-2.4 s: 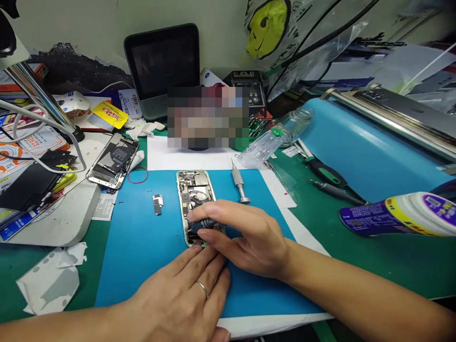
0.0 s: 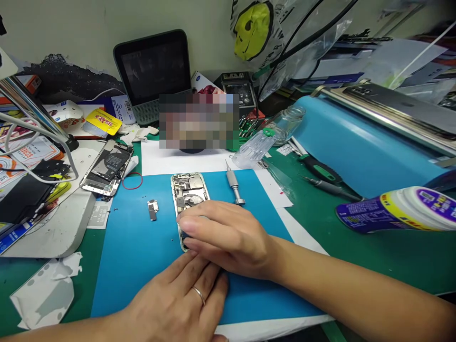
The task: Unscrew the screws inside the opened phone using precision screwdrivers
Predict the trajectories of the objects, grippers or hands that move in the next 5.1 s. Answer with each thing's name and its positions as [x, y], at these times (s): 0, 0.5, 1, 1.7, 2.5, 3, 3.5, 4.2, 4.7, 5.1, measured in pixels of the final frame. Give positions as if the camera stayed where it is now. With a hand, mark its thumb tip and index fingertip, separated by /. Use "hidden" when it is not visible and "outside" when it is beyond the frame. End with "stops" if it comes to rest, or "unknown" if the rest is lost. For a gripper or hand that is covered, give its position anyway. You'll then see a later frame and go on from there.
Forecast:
dark gray precision screwdriver: hidden hidden hidden hidden hidden hidden hidden [197, 213] [190, 214] [183, 225]
right hand: [191, 239]/[174, 232] [197, 245]/[182, 243] [194, 245]/[176, 235] [196, 241]/[180, 235] [190, 250]/[180, 235] [200, 240]/[179, 234] [193, 241]/[177, 232] [197, 224]/[191, 194] [197, 225]/[195, 190] [188, 234]/[181, 203]

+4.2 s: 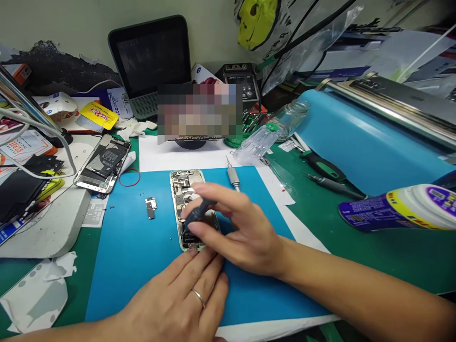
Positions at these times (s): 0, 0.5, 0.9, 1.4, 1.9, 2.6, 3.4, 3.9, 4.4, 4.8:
dark gray precision screwdriver: [197, 214] [193, 213] [185, 224] [187, 222] [200, 218] [229, 178] [211, 177] stops
silver precision screwdriver: [233, 177] [233, 177] [233, 177] [233, 177] [233, 177] [233, 177] [233, 177] [236, 178] [281, 249] [242, 214]
left hand: [235, 331]/[230, 276] [236, 334]/[229, 276] [230, 331]/[226, 278] [231, 335]/[226, 277] [229, 333]/[227, 278] [223, 331]/[227, 276] [224, 334]/[227, 276] [224, 334]/[224, 276] outside/[222, 275] [233, 339]/[223, 275]
right hand: [197, 224]/[190, 192] [196, 224]/[195, 187] [187, 234]/[180, 201] [190, 230]/[181, 198] [202, 221]/[204, 189] [227, 173]/[210, 174] [225, 168]/[220, 168] [239, 169]/[218, 171] [228, 246]/[215, 225] [217, 229]/[242, 181]

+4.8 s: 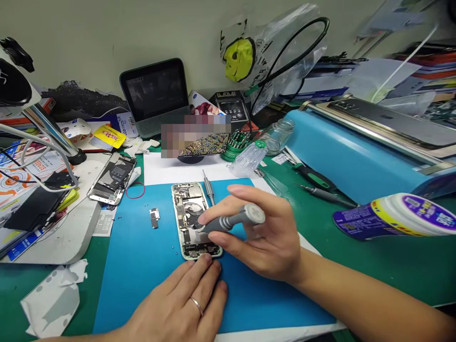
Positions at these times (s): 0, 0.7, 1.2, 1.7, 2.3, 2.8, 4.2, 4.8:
silver precision screwdriver: [229, 220] [198, 237] [193, 239] [200, 239] [195, 242] [195, 244] [189, 225] [189, 225]
left hand: outside/[223, 283] [236, 339]/[226, 283] outside/[226, 286] outside/[225, 286] outside/[225, 286] outside/[225, 286] [228, 335]/[226, 285] [227, 335]/[226, 284]
right hand: [212, 234]/[224, 193] [198, 250]/[192, 227] [194, 249]/[185, 233] [202, 252]/[187, 249] [198, 247]/[187, 235] [198, 248]/[186, 238] [193, 236]/[189, 210] [189, 238]/[186, 211]

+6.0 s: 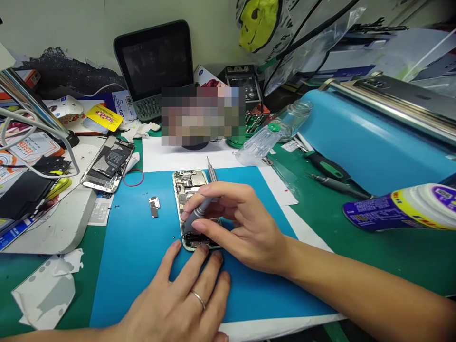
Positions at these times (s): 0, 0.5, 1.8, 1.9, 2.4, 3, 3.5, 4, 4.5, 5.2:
dark gray precision screwdriver: [212, 173] [212, 173] [212, 173] [212, 173] [222, 181] [238, 177] [244, 179] [247, 180] [281, 171] hidden
silver precision screwdriver: [197, 212] hidden [235, 179] [236, 177] [231, 177] [224, 178] stops
left hand: [230, 324]/[229, 275] [229, 328]/[228, 276] [218, 325]/[228, 274] [218, 323]/[229, 274] [221, 325]/[228, 273] [221, 328]/[228, 274] [224, 330]/[228, 275] [229, 330]/[229, 274] stops
right hand: [197, 225]/[198, 199] [215, 208]/[229, 178] [238, 182]/[222, 190] [231, 181]/[220, 187] [212, 182]/[210, 181] [223, 177]/[222, 178] [231, 179]/[224, 176] [230, 176]/[233, 184] [261, 164]/[236, 152] [239, 215]/[214, 210]

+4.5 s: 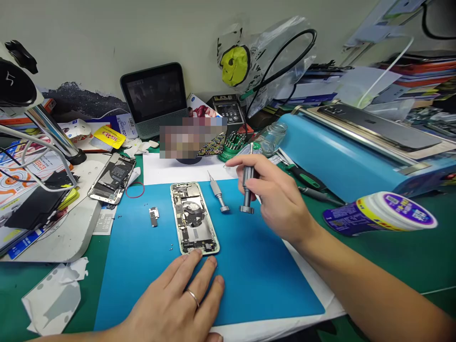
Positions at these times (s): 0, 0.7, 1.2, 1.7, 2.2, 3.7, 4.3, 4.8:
dark gray precision screwdriver: [248, 184] [246, 213] [202, 239] [203, 227] [218, 194] [218, 209] stops
left hand: [224, 335]/[224, 280] [225, 333]/[224, 278] [227, 329]/[222, 280] [226, 332]/[223, 278] [187, 252]/[190, 256] [187, 234]/[186, 239] [187, 234]/[184, 241] [188, 234]/[184, 237]
right hand: [244, 178]/[224, 168] [224, 219]/[206, 217] [190, 251]/[185, 244] [189, 237]/[185, 230] [209, 200]/[219, 176] [206, 218]/[218, 191] stops

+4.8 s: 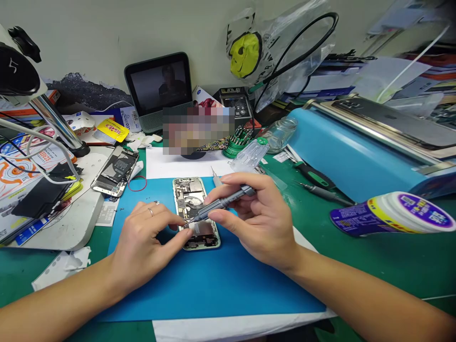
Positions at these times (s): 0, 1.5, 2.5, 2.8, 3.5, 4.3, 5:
dark gray precision screwdriver: [222, 202] [198, 219] [187, 227] [187, 225] [189, 227] [188, 226] [195, 222]
left hand: [189, 228]/[185, 230] [213, 297]/[196, 247] [208, 298]/[191, 267] [208, 294]/[194, 261] [206, 292]/[195, 249] [209, 290]/[195, 255] [209, 293]/[192, 261]
right hand: [210, 211]/[222, 184] [195, 231]/[190, 203] [197, 237]/[177, 211] [198, 234]/[178, 207] [191, 229]/[175, 222] [186, 231]/[169, 222] [191, 235]/[185, 210]

